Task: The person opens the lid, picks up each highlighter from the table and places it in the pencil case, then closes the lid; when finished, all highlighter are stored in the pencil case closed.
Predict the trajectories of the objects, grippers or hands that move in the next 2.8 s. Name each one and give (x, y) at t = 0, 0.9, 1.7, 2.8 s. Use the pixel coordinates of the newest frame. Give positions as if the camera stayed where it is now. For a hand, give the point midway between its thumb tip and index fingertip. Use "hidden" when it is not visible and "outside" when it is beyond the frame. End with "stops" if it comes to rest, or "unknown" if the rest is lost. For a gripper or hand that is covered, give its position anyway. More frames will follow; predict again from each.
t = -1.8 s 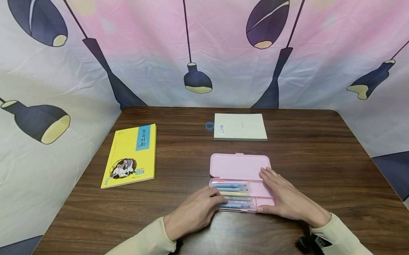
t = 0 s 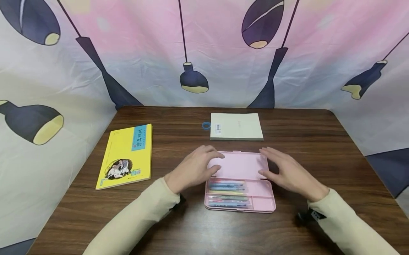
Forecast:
pink pencil case: (239, 181) (239, 181) (240, 192) (240, 193)
left hand: (216, 163) (216, 154) (219, 181) (218, 199)
right hand: (255, 162) (251, 158) (256, 181) (251, 203)

